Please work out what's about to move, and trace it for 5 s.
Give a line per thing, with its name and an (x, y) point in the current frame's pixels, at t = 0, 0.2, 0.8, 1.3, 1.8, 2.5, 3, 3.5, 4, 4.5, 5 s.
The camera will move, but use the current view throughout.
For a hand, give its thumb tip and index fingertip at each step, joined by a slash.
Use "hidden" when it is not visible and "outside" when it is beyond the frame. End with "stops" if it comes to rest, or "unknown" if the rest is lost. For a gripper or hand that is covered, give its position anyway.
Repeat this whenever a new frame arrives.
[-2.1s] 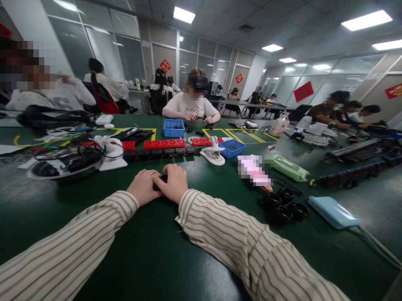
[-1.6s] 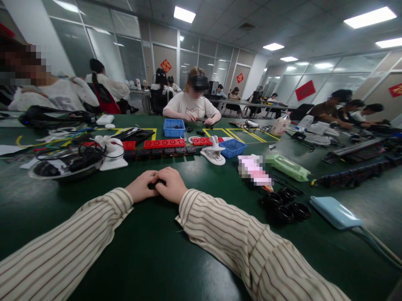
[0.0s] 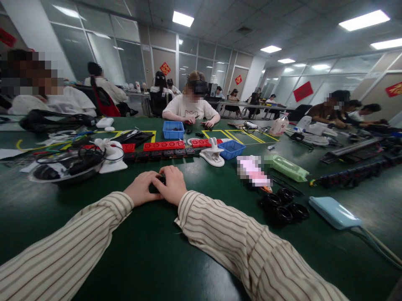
right hand: (153, 179)/(159, 176) (154, 181)/(159, 179) (153, 181)/(158, 177) (157, 184)/(154, 185) (154, 178)/(161, 174) (156, 181)/(160, 180) (156, 181)/(158, 179) (155, 183)/(156, 181) (151, 182)/(158, 176) (157, 184)/(154, 185) (161, 172)/(164, 171)

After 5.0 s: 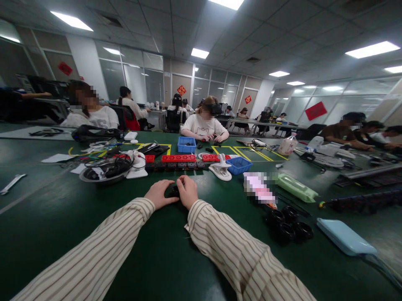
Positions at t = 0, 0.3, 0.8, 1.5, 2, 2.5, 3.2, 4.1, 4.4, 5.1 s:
left hand: (178, 198)/(175, 184) (175, 198)/(173, 189) (172, 198)/(175, 190) (173, 199)/(176, 191) (174, 201)/(176, 185) (176, 199)/(175, 191) (179, 202)/(175, 190) (177, 204)/(176, 189) (177, 200)/(174, 193) (176, 202)/(175, 187)
right hand: (177, 181)/(179, 180) (168, 189)/(175, 186) (170, 194)/(168, 188) (170, 192)/(173, 187) (169, 191)/(173, 182) (170, 189)/(175, 188) (170, 187)/(177, 186) (171, 187)/(176, 183) (169, 190)/(176, 189) (169, 190)/(171, 185)

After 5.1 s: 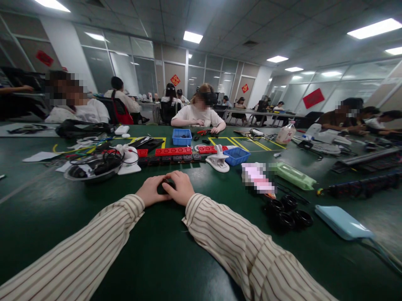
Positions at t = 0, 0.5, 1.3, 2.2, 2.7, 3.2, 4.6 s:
left hand: (171, 196)/(170, 181) (169, 198)/(168, 191) (171, 197)/(170, 189) (170, 196)/(169, 188) (169, 199)/(172, 186) (171, 197)/(168, 188) (169, 197)/(171, 190)
right hand: (163, 185)/(165, 179) (165, 190)/(163, 188) (161, 189)/(167, 185) (160, 188)/(169, 186) (164, 190)/(163, 185) (161, 186)/(171, 186) (166, 188)/(165, 187)

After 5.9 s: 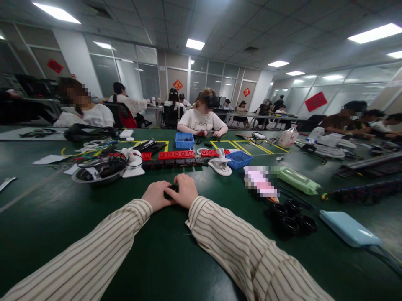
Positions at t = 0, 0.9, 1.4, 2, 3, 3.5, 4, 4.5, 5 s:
right hand: (166, 189)/(175, 184) (165, 189)/(172, 185) (171, 192)/(166, 191) (167, 189)/(170, 189) (166, 191)/(169, 188) (167, 188)/(170, 180) (167, 192)/(169, 189) (165, 191)/(168, 184) (168, 193)/(165, 192)

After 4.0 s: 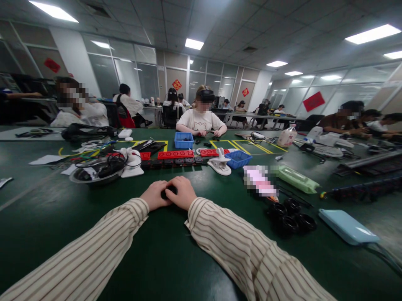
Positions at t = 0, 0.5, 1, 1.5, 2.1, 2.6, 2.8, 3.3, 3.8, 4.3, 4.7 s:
right hand: (166, 191)/(168, 188) (164, 190)/(167, 183) (168, 193)/(165, 192) (165, 190)/(171, 181) (169, 191)/(164, 190) (164, 192)/(170, 186) (165, 193)/(168, 188) (163, 192)/(164, 185) (165, 193)/(166, 189) (163, 192)/(166, 184) (166, 191)/(165, 190)

